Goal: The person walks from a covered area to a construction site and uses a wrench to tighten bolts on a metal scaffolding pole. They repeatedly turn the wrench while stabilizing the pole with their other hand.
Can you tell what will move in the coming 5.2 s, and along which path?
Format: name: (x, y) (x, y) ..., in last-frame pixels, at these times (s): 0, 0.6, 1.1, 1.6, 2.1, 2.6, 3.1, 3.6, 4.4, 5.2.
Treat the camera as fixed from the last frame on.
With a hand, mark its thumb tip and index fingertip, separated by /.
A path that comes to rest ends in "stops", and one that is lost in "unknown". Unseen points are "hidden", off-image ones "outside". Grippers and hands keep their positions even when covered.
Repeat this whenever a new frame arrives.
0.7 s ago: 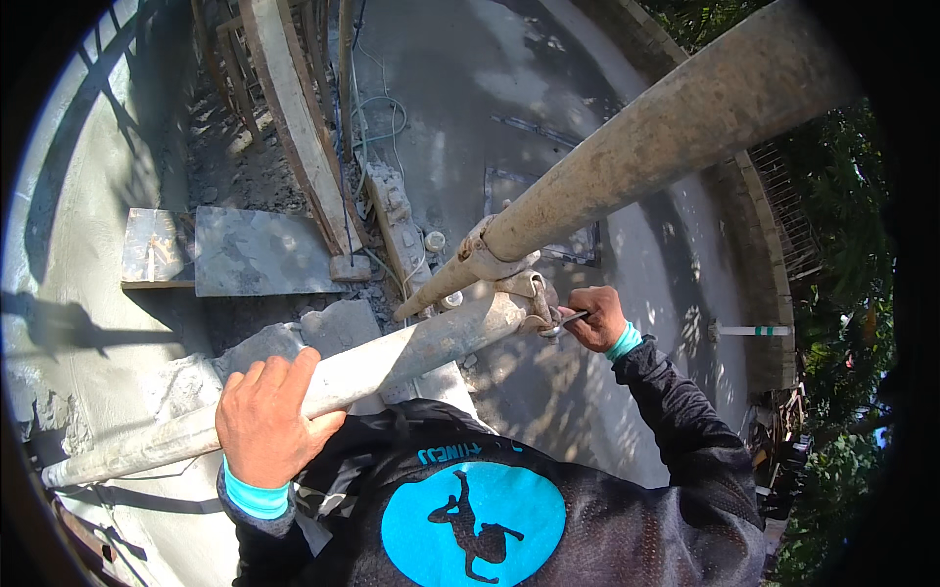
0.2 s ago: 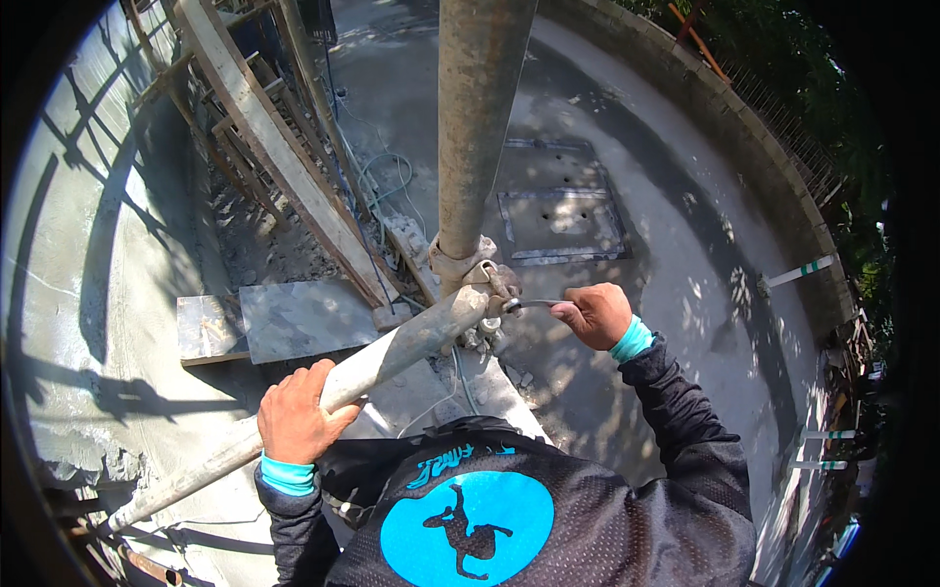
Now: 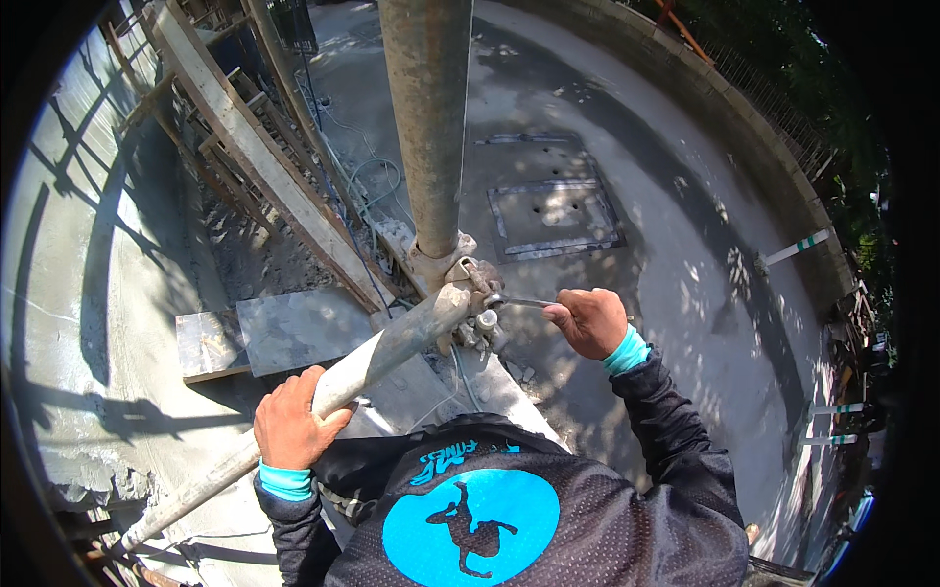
steel wrench: (529, 302) (528, 276) (548, 281) (574, 281) (602, 294) (545, 296) (523, 290) (531, 272) (525, 247) (503, 308)
left hand: (345, 412)/(321, 375) (347, 415)/(323, 376) (351, 421)/(324, 378) (366, 431)/(333, 384) (368, 431)/(333, 388) (356, 423)/(323, 382) (341, 414)/(319, 380) (340, 405)/(316, 369) (273, 363)/(246, 348) (279, 397)/(279, 406)
right hand: (544, 318)/(575, 320) (549, 275)/(590, 251) (559, 280)/(604, 260) (591, 285)/(622, 258) (591, 299)/(597, 289) (532, 270)/(559, 276) (520, 269)/(548, 275) (523, 251)/(548, 260) (524, 275)/(536, 254) (552, 299)/(542, 288)

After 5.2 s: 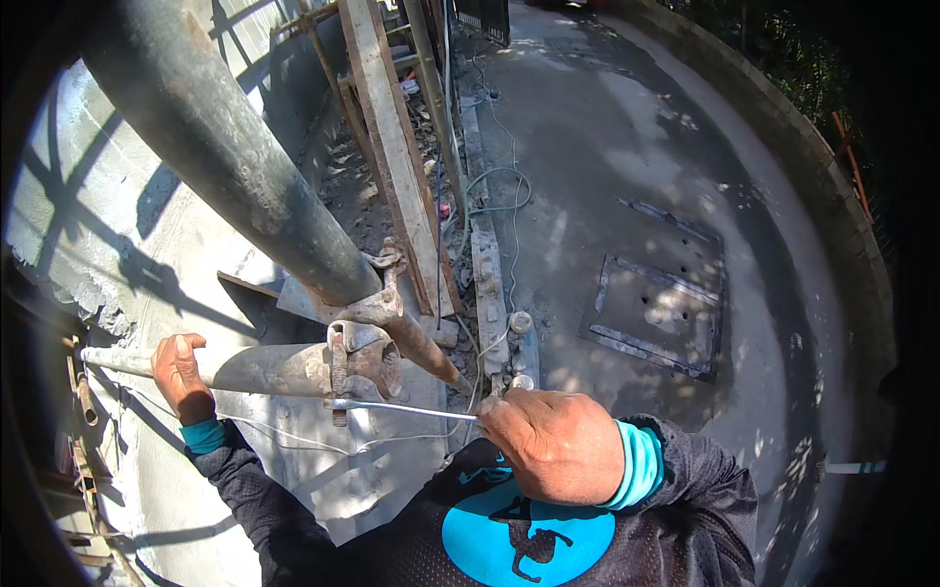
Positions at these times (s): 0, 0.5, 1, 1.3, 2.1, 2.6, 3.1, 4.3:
steel wrench: (419, 411) (414, 488) (501, 288) (433, 284) (446, 293) (442, 281) (431, 279) (457, 284)
left hand: (179, 340)/(196, 346) (182, 342)/(197, 355) (185, 340)/(197, 352) (184, 345)/(197, 359) (184, 359)/(204, 367) (176, 360)/(202, 356) (315, 389)/(295, 371) (430, 340)/(411, 331)
right hand: (500, 442)/(492, 420) (482, 514)/(469, 503) (521, 320)/(522, 325) (461, 311)/(452, 294) (464, 278)/(481, 309) (463, 276)/(489, 292) (459, 274)/(485, 293) (563, 255)/(512, 253)

